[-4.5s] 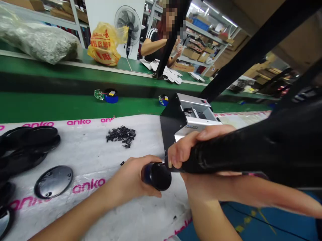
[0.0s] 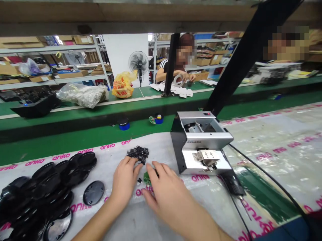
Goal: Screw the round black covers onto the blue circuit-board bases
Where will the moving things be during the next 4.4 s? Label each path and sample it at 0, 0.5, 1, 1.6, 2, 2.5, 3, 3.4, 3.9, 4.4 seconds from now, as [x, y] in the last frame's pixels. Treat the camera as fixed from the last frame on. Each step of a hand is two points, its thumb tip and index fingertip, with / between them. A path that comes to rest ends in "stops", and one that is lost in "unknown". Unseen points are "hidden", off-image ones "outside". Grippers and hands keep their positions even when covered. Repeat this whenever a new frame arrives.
blue circuit-board base: [150, 179] [154, 184] [149, 182] [146, 183] [149, 185] [145, 186] [144, 191] [146, 184] [143, 183] [141, 186]
small black plastic piece: hidden [135, 162] [137, 172] [139, 173] [142, 173] hidden hidden hidden hidden hidden
left hand: [139, 164]/[141, 162] [137, 165]/[139, 163] [137, 173]/[139, 169] [140, 175]/[141, 170] [143, 176]/[146, 171] [154, 200]/[149, 165] [157, 207]/[158, 184] [148, 175]/[152, 171] [154, 180]/[157, 173] [147, 193]/[155, 171]
right hand: [147, 187]/[144, 169] [150, 189]/[143, 173] [155, 176]/[140, 170] [152, 178]/[135, 172] [153, 178]/[136, 173] [159, 185]/[145, 173] [164, 191]/[164, 178] [160, 193]/[162, 179] [158, 192]/[152, 179] [153, 193]/[144, 188]

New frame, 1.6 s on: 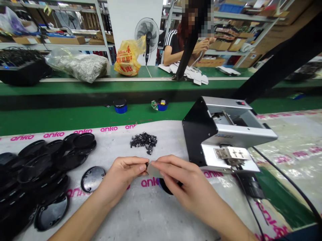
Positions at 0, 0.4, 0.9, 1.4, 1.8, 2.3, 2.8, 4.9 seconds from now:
blue circuit-board base: [166, 184] [170, 187] [166, 189] [159, 191] [160, 182] [157, 180] [155, 182] hidden
left hand: [149, 166]/[150, 161] [153, 168]/[156, 163] [168, 199]/[161, 157] [168, 204]/[171, 180] [158, 167]/[161, 161] [164, 173]/[167, 165] [156, 186]/[164, 162] [154, 172]/[158, 162]
right hand: [165, 172]/[145, 165] [167, 173]/[147, 166] [173, 181]/[159, 167] [178, 188]/[177, 172] [173, 189]/[176, 174] [171, 188]/[165, 174] [167, 191]/[154, 183] [83, 200]/[67, 186]

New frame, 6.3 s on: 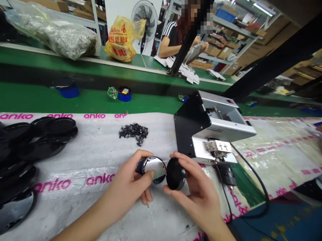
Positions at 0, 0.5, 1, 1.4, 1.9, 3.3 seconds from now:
blue circuit-board base: [153, 169] [144, 169] [143, 169] [143, 170] [142, 171] [168, 177]
round black cover: [176, 173] [156, 172] [156, 171] [156, 170] [154, 170] [169, 177]
left hand: [157, 169]/[155, 160] [152, 168]/[155, 159] [146, 169]/[155, 158] [147, 168]/[157, 157] [146, 175]/[158, 157] [179, 175]/[171, 167]
right hand: [169, 186]/[178, 162] [159, 186]/[147, 157] [162, 182]/[145, 158] [159, 181]/[141, 157] [154, 179]/[141, 156] unknown

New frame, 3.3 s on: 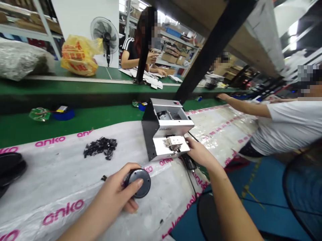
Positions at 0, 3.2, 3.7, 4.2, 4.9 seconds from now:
black electric screwdriver: hidden [217, 148] [164, 153] [183, 133] [209, 158]
round black cover: [139, 183] [147, 184] [150, 183] [148, 184] [140, 181]
left hand: [144, 179]/[141, 172] [146, 202]/[146, 171] [146, 204]/[147, 173] [147, 200]/[148, 175] [145, 203]/[145, 167]

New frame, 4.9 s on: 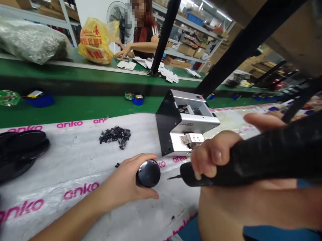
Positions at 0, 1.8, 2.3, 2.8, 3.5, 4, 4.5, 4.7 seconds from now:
black electric screwdriver: hidden hidden [213, 141] [207, 160] stops
blue circuit-board base: [145, 174] hidden [74, 100] stops
blue circuit-board base: [138, 100] [138, 100] [141, 100] [152, 180] [143, 185] stops
round black cover: [149, 173] hidden [72, 95] stops
small black plastic piece: hidden hidden hidden hidden [109, 143] [126, 167] [130, 168] [131, 167]
left hand: [158, 196]/[158, 160] [101, 93]/[96, 87] [144, 111]/[140, 101] [122, 150]/[125, 145] [107, 145]/[110, 144] [127, 164]/[129, 164] [130, 169]/[132, 169] [132, 169]/[136, 167]

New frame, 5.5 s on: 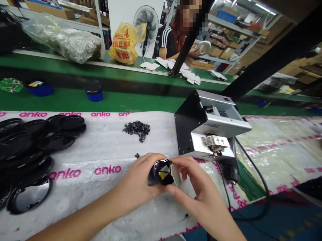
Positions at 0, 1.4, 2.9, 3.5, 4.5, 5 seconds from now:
left hand: [166, 186]/[169, 160] [156, 164]/[163, 155] [164, 163]/[163, 157] [161, 157]/[163, 157] [170, 166]/[166, 158] [166, 173]/[171, 165]
right hand: [169, 181]/[170, 162] [165, 178]/[159, 168] [167, 174]/[161, 163] [167, 173]/[162, 163] [187, 162]/[180, 157] [52, 130]/[63, 116]

